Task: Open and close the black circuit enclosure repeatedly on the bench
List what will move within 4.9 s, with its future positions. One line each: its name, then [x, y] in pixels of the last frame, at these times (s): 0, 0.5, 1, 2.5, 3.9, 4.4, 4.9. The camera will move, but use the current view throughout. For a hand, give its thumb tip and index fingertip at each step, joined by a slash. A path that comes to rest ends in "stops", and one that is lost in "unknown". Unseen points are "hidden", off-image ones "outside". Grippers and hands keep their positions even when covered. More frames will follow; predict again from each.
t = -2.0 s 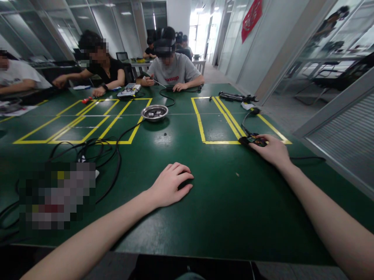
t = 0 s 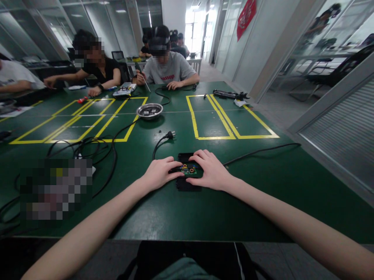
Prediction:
black plastic enclosure base: [189, 184] [188, 181] [188, 180] [188, 180] [189, 179] [188, 179] [187, 174]
left hand: [182, 174]/[181, 166] [181, 171]/[181, 164] [180, 171]/[180, 164] [167, 163]/[156, 173] [177, 168]/[172, 175] [179, 168]/[173, 173] [180, 171]/[179, 157]
right hand: [187, 180]/[188, 164] [186, 177]/[187, 162] [193, 181]/[189, 162] [201, 171]/[201, 173] [196, 165]/[199, 169] [194, 166]/[195, 168] [195, 160]/[189, 153]

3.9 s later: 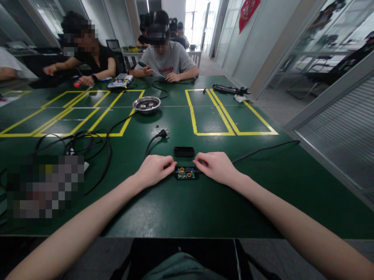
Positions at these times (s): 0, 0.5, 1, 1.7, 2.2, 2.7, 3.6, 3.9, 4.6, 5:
black plastic enclosure lid: [184, 152] [184, 152] [183, 149] [186, 156] [185, 159] [184, 166] stops
left hand: [175, 164]/[170, 171] [176, 164]/[170, 169] [178, 167]/[177, 153] [178, 177]/[178, 165] [179, 176]/[183, 153] [179, 177]/[182, 162] [181, 173]/[181, 163] [183, 173]/[183, 163] [184, 174]/[183, 165] [184, 173]/[179, 167]
right hand: [194, 161]/[197, 165] [192, 162]/[193, 164] [193, 156]/[187, 149] [193, 161]/[186, 150] [193, 162]/[185, 157] [191, 172]/[186, 167] [191, 176]/[185, 164] [187, 172]/[182, 164] [184, 174]/[183, 165] [185, 175]/[186, 167]

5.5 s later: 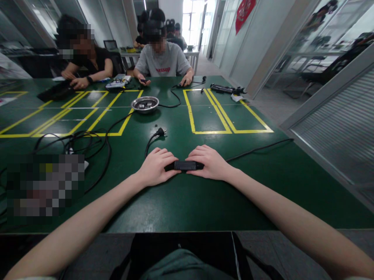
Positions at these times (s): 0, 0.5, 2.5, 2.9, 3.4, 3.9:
green circuit board with black power cord: [185, 166] [185, 166] hidden [256, 127] [258, 128] [258, 130]
black plastic enclosure lid: [185, 165] [185, 165] hidden [256, 126] [258, 127] [254, 127]
black plastic enclosure base: [185, 170] [185, 170] hidden [256, 130] [258, 131] [259, 132]
right hand: [185, 173]/[185, 164] [192, 165]/[183, 159] unknown

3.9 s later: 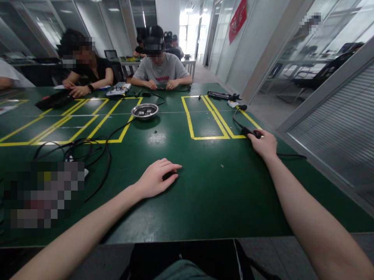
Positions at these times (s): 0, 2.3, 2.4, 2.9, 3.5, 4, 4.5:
green circuit board with black power cord: [255, 135] [253, 134] [252, 134] [249, 134] [226, 137] [187, 174] [187, 172]
black plastic enclosure lid: [251, 132] [235, 136] [235, 136] [235, 136] [221, 135] [170, 174] [177, 160]
black plastic enclosure base: [256, 137] [255, 137] [255, 137] [251, 136] [227, 140] [185, 185] [182, 194]
right hand: [249, 134]/[251, 131] [255, 131]/[255, 130] [252, 133]/[254, 130] [242, 137]/[247, 133] [219, 140]/[223, 133] [187, 184]/[179, 174] [187, 180]/[182, 167]

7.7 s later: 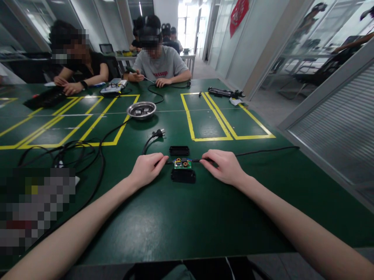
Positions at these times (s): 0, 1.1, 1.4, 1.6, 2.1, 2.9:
green circuit board with black power cord: [182, 163] [184, 172] stops
left hand: [166, 158]/[159, 169] [170, 168]/[162, 176] [172, 169]/[172, 171] [172, 169]/[175, 169] [174, 171]/[176, 169] [178, 179]/[174, 172]
right hand: [200, 160]/[202, 164] [198, 166]/[199, 172] [196, 165]/[193, 169] [195, 163]/[195, 167] [192, 162]/[189, 162] [192, 161]/[188, 160]

